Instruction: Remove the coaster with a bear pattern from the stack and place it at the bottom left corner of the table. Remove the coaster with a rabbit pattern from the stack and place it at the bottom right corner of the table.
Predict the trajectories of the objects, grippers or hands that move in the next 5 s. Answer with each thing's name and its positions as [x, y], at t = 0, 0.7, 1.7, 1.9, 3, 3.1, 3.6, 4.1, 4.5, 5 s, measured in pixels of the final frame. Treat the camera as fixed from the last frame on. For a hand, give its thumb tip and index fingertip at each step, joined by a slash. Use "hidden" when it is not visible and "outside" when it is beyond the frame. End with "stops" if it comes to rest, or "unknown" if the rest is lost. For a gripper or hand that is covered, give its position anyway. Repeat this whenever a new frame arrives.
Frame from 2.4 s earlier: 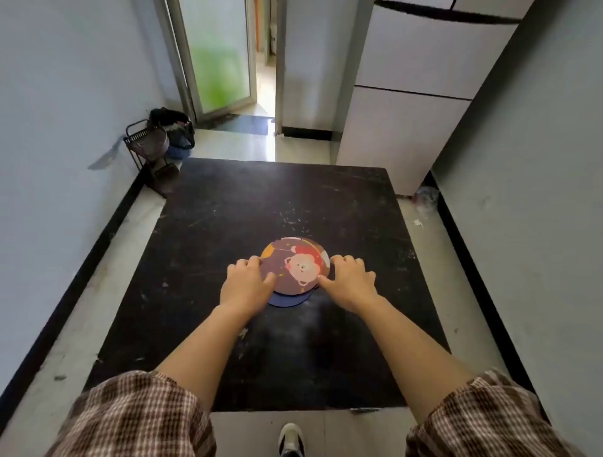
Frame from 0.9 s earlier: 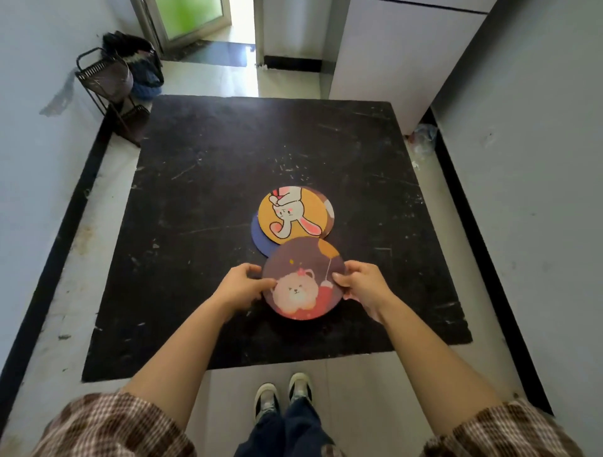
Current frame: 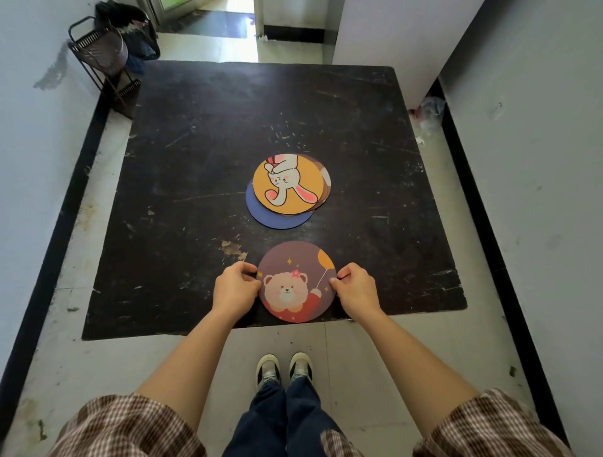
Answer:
yellow rabbit coaster: [288, 184] [288, 184] [288, 184] [288, 184] [290, 184] [289, 184] [300, 177] [352, 153] [388, 156] [394, 158]
left hand: [258, 279]/[255, 268] [275, 271]/[266, 252] [411, 221]/[390, 214] [394, 211]/[372, 206] [308, 191]/[303, 216] [310, 193]/[304, 211] [310, 179]/[299, 206] [372, 167]/[352, 172] [395, 175]/[377, 177] [393, 177]/[382, 182]
right hand: [331, 277]/[339, 279] [332, 268]/[343, 267] [437, 212]/[442, 206] [421, 198]/[416, 189] [306, 154]/[301, 154] [302, 154]/[296, 157] [304, 148]/[293, 150] [377, 136]/[367, 137] [394, 130]/[393, 131] [402, 137]/[405, 135]

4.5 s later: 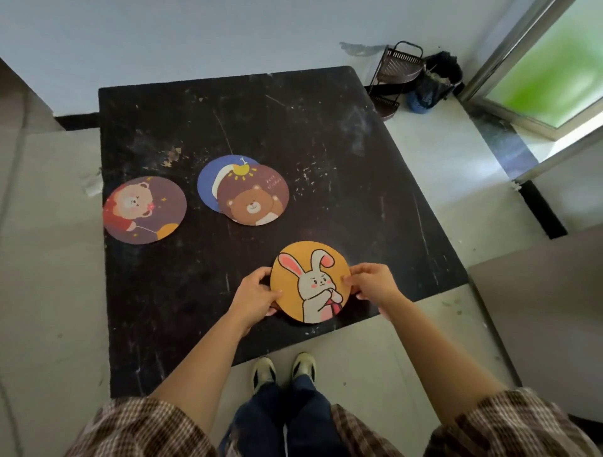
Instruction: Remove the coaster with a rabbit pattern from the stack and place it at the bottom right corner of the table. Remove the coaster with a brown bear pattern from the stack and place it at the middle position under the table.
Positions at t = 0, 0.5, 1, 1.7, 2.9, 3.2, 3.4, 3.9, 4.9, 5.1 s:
yellow rabbit coaster: [310, 282] [315, 293] stops
left hand: [280, 289]/[278, 272] [282, 290]/[274, 279] [280, 293]/[272, 281] [279, 293]/[269, 275] [430, 220]/[416, 212] [412, 189]/[396, 183] [397, 176]/[381, 172] [368, 164]/[351, 164] [285, 192]/[268, 214] [272, 198]/[253, 218]
right hand: [345, 279]/[343, 278] [349, 299]/[350, 299] [350, 298]/[352, 295] [348, 297]/[351, 294] [459, 229]/[457, 218] [436, 192]/[432, 181] [418, 171]/[413, 159] [375, 147]/[362, 135] [285, 165]/[268, 159] [275, 169]/[266, 166]

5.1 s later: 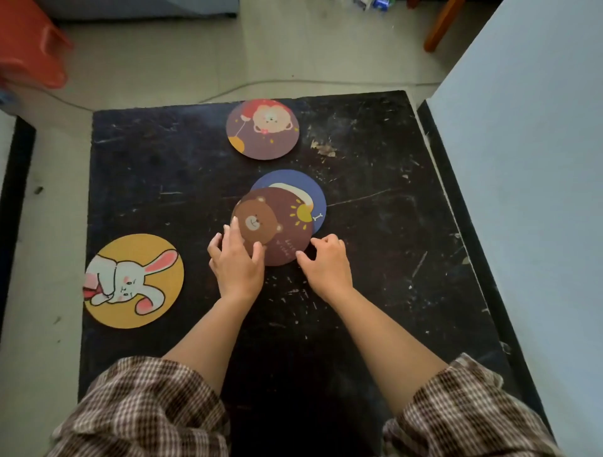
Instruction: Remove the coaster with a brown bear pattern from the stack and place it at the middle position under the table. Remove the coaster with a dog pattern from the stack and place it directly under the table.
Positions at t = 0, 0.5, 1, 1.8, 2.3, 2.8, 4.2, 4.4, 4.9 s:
brown bear coaster with sun: [271, 226] [279, 231] [316, 321] [337, 400] [338, 408] stops
left hand: [257, 240]/[232, 217] [252, 235]/[232, 221] [280, 329]/[276, 325] [307, 434]/[302, 437] [311, 445]/[304, 447] [309, 435]/[288, 436] [471, 332]/[444, 325] [456, 315]/[429, 310] [374, 267]/[350, 270]
right hand: [298, 247]/[311, 241] [304, 242]/[314, 230] [361, 317]/[354, 304] [368, 377]/[367, 362] [369, 385]/[370, 372] [370, 389]/[373, 371] [484, 310]/[476, 290] [471, 292]/[461, 272] [389, 228]/[376, 215]

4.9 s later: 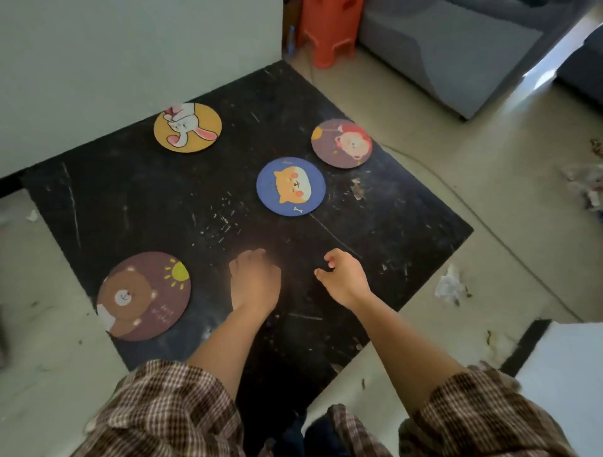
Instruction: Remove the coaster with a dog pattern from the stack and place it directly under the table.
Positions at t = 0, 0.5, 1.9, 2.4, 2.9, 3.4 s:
blue dog coaster: [291, 187] [292, 187] [336, 285] [347, 298] stops
left hand: [271, 263]/[261, 249] [278, 211]/[253, 207] [317, 303]/[293, 286] [329, 320]/[322, 309] [329, 318]/[318, 312] [326, 320]/[315, 315]
right hand: [318, 266]/[326, 253] [318, 188]/[322, 176] [363, 263]/[368, 269] [375, 277]/[385, 283] stops

